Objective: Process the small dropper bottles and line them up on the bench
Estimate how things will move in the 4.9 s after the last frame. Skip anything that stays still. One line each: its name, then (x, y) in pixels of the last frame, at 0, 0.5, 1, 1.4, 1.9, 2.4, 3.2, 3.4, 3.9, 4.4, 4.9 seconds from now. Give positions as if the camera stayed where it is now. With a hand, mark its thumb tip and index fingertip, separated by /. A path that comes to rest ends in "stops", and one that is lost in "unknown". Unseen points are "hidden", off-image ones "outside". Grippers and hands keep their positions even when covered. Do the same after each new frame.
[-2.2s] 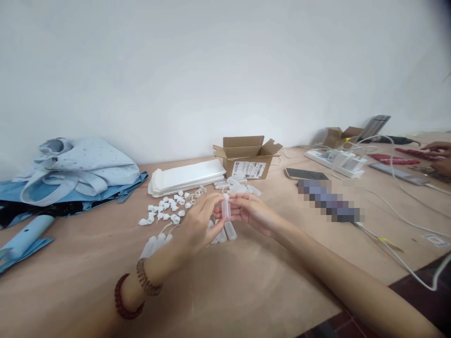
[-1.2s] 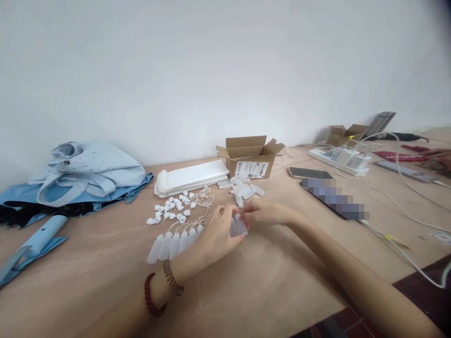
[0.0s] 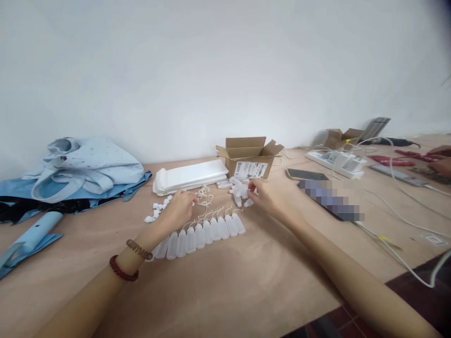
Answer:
translucent dropper bottle: (244, 191) (240, 193) (237, 191) (230, 194) (226, 200) (222, 202) (223, 206) (223, 205) (222, 206) (224, 208) (217, 218)
white needle-tip cap with tether: hidden hidden (200, 196) (209, 195) (216, 197) (214, 198) (218, 201) (219, 199) (219, 199) (223, 200) (192, 233)
left hand: (190, 203)/(199, 205) (186, 206)/(200, 207) (190, 200)/(204, 200) (209, 196)/(211, 194) (216, 198)/(216, 197) (213, 196)/(213, 196) (221, 201)/(224, 196) (221, 199)/(223, 194) (223, 204)/(229, 199) (223, 211)/(226, 192) (222, 229)/(225, 208)
right hand: (251, 192)/(248, 192) (249, 195)/(238, 188) (249, 197)/(237, 190) (237, 199)/(226, 191) (231, 205)/(221, 201) (231, 206)/(221, 199) (228, 211)/(220, 200) (227, 211)/(222, 198) (227, 212)/(220, 200) (227, 209)/(224, 200) (222, 217)/(222, 212)

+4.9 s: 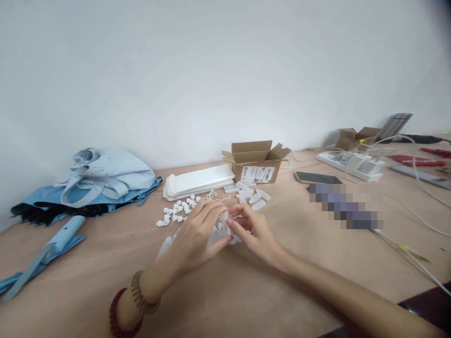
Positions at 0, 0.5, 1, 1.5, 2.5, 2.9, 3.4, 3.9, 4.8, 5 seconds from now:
translucent dropper bottle: (223, 223) (156, 306) (147, 308) (149, 300) stops
white needle-tip cap with tether: (200, 237) (163, 277) (156, 281) (157, 275) stops
translucent dropper bottle: hidden hidden hidden hidden hidden hidden (241, 196) (241, 196) (236, 197) (230, 194)
left hand: (228, 234)/(231, 213) (152, 321)/(159, 277) (147, 320)/(155, 280) (149, 315)/(158, 271) (206, 210)/(212, 213) (200, 202)/(204, 203) (195, 195)/(198, 193) (197, 197)/(196, 200) (199, 202)/(199, 205) (204, 198)/(204, 200)
right hand: (228, 222)/(228, 217) (189, 327)/(176, 301) (170, 333)/(158, 303) (183, 300)/(174, 286) (241, 200)/(232, 198) (239, 201)/(236, 201) (242, 202)/(244, 194) (244, 202)/(244, 195) (237, 200)/(231, 195) (234, 201)/(230, 195)

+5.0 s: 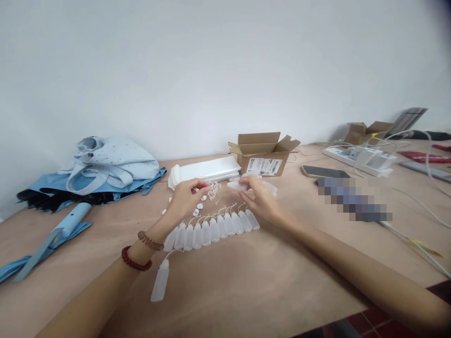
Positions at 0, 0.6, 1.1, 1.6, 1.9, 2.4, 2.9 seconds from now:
translucent dropper bottle: (237, 185) (230, 196) (232, 198) (234, 197) (233, 198) (232, 199) (236, 192)
white needle-tip cap with tether: (209, 186) (219, 191) (223, 192) (226, 192) (226, 193) (225, 195) (234, 183)
left hand: (211, 188)/(211, 190) (221, 190)/(220, 193) (225, 193)/(224, 191) (226, 194)/(227, 195) (227, 196)/(227, 195) (230, 198)/(230, 200) (233, 202)/(232, 192)
right hand: (241, 192)/(238, 186) (234, 204)/(234, 196) (233, 206)/(231, 195) (234, 205)/(231, 188) (234, 206)/(228, 187) (233, 208)/(224, 192) (234, 197)/(231, 188)

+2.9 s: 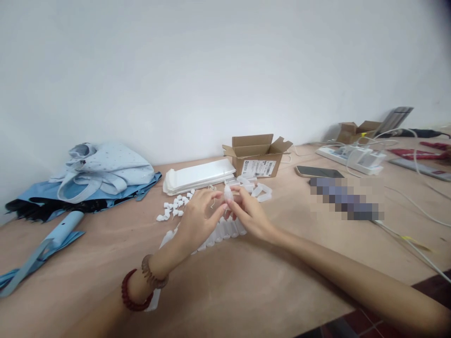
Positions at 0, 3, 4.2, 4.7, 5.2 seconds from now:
translucent dropper bottle: (228, 195) (163, 298) stops
white needle-tip cap with tether: (226, 187) (168, 276) hidden (170, 274) (170, 274)
right hand: (227, 201)/(224, 192) (160, 335)/(177, 285) (197, 298)/(203, 301) (245, 186)/(244, 188) (246, 188)/(240, 185)

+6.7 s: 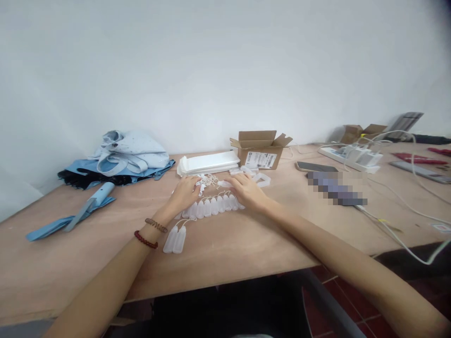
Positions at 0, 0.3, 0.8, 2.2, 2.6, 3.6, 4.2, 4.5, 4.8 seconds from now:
white needle-tip cap with tether: hidden (201, 182) (201, 181) (209, 183) (216, 185) (218, 183) stops
left hand: (199, 185)/(204, 181) (201, 182)/(207, 180) (201, 182)/(206, 178) (209, 184)/(211, 183) (215, 189)/(219, 189) (214, 188)/(220, 183) (217, 190)/(222, 187) (216, 189)/(220, 185) (219, 192)/(223, 185)
right hand: (233, 187)/(223, 181) (232, 189)/(224, 183) (233, 189)/(224, 182) (232, 189)/(224, 182) (235, 188)/(222, 179) (231, 190)/(220, 182) (226, 193)/(227, 184) (222, 195)/(227, 189) (222, 192)/(224, 185)

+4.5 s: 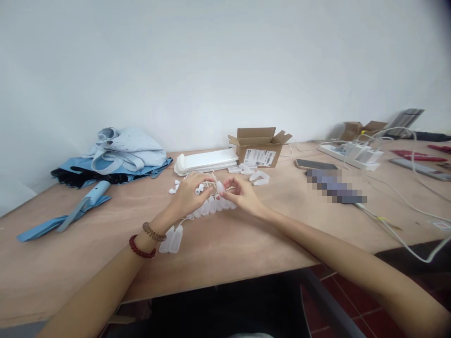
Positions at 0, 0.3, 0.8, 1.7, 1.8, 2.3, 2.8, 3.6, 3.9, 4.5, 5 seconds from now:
translucent dropper bottle: (220, 188) (220, 188) (220, 190) (183, 241) (183, 241) (185, 240) stops
white needle-tip cap with tether: (217, 181) (218, 181) (217, 183) (186, 229) (187, 229) (186, 227) stops
white needle-tip cap with tether: hidden hidden hidden hidden hidden hidden hidden hidden hidden (210, 167) (199, 175)
left hand: (213, 187)/(217, 183) (216, 190)/(221, 183) (223, 201)/(222, 181) (175, 249)/(190, 226) (172, 253)/(179, 219) (174, 256)/(175, 222) (181, 233)/(176, 211) (197, 183)/(205, 183) (212, 177)/(217, 179) (207, 169)/(213, 170) (201, 177)/(198, 173)
right hand: (220, 193)/(224, 188) (219, 190)/(221, 183) (223, 186)/(225, 184) (195, 248)/(196, 240) (192, 256)/(194, 236) (184, 262)/(192, 235) (185, 259)/(193, 233) (260, 167)/(252, 168) (264, 168)/(257, 169) (261, 182)/(257, 179) (244, 176)/(242, 173)

